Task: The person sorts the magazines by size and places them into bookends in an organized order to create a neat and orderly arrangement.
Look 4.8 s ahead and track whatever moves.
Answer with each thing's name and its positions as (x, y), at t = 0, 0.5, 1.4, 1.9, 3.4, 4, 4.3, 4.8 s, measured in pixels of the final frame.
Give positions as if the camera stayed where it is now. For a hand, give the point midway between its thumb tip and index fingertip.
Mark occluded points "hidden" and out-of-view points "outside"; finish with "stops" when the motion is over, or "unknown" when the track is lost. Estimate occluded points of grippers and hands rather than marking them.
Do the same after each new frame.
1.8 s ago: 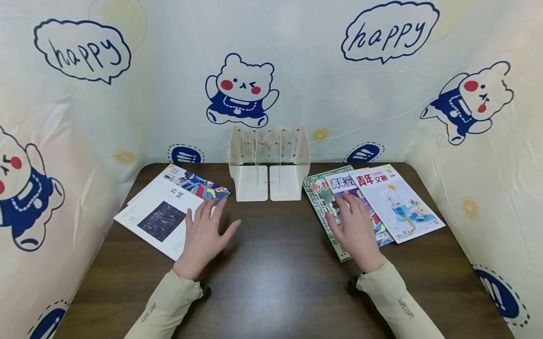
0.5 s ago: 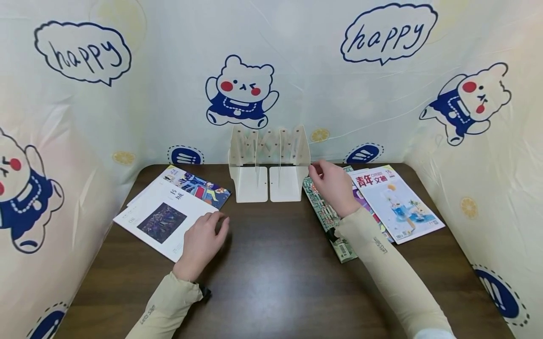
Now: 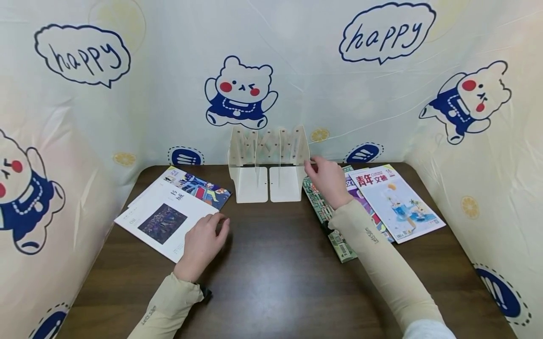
left hand: (219, 222) (218, 223) (191, 218) (161, 215) (120, 225) (127, 224) (128, 218) (131, 211)

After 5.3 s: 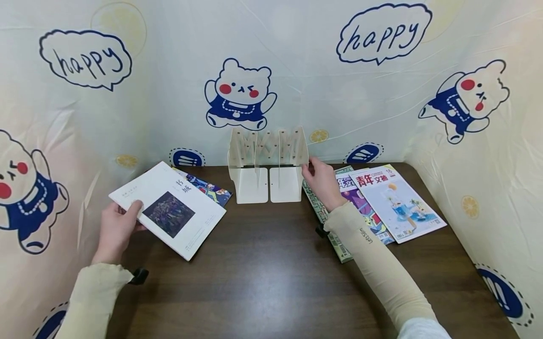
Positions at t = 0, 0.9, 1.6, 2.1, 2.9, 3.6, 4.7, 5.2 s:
white magazine with dark square picture: (170, 211) (183, 204) (203, 208) (214, 201) (224, 188) (235, 170) (242, 164) (240, 164)
left hand: (131, 200) (151, 196) (174, 201) (186, 196) (200, 182) (216, 169) (227, 164) (228, 166)

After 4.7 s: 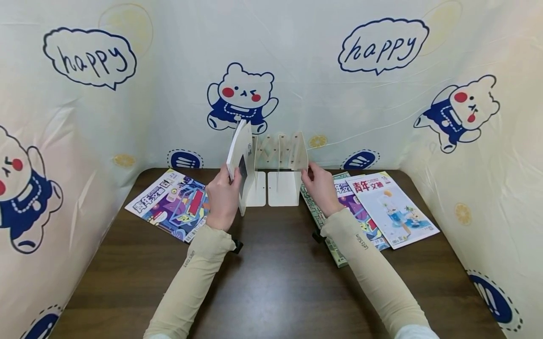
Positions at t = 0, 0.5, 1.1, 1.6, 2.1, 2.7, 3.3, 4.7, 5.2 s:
purple illustrated magazine: (172, 206) (172, 206) (172, 206) (172, 206) (172, 206) (172, 206) (172, 206) (172, 206) (189, 204)
left hand: (228, 166) (229, 168) (224, 171) (223, 170) (223, 172) (204, 185) (174, 195) (133, 213) (131, 211)

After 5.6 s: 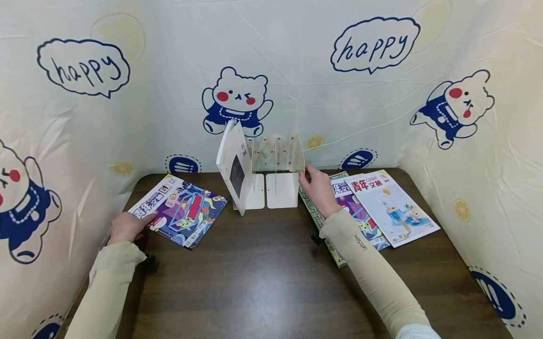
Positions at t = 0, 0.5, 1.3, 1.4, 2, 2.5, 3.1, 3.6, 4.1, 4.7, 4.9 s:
purple illustrated magazine: (171, 211) (171, 211) (174, 209) (174, 209) (174, 208) (175, 200) (175, 192) (175, 187) (170, 186) (155, 192) (157, 195)
left hand: (131, 217) (133, 218) (145, 205) (144, 204) (142, 202) (144, 193) (149, 189) (154, 188) (156, 193) (158, 205) (160, 210)

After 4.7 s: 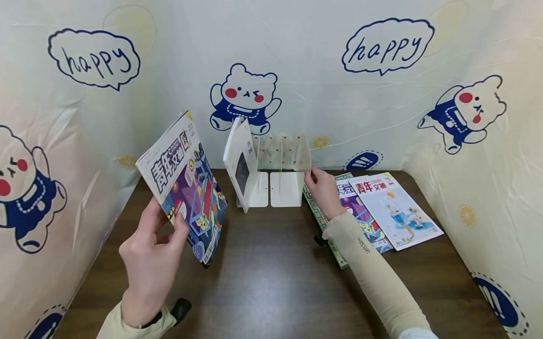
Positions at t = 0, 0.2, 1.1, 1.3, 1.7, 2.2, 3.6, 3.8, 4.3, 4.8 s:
purple illustrated magazine: (187, 188) (190, 191) (223, 192) (234, 191) (244, 183) (252, 174) (260, 159) stops
left hand: (167, 201) (169, 205) (202, 210) (213, 208) (227, 197) (236, 185) (246, 170) (247, 172) (247, 177) (248, 179)

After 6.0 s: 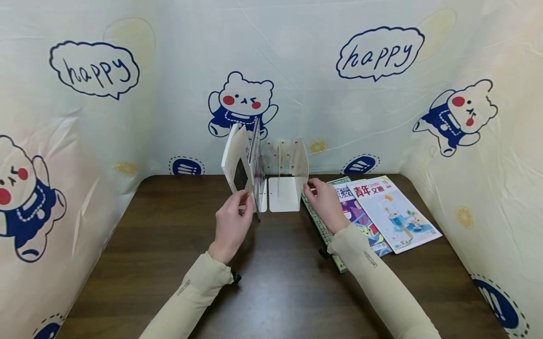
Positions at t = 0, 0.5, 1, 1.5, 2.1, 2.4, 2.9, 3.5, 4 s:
left hand: (242, 196) (220, 196) (214, 183) (219, 177) (221, 180) stops
right hand: (297, 184) (303, 195) (313, 206) (328, 211) (344, 213) (348, 214) (352, 217) (369, 212) (370, 210)

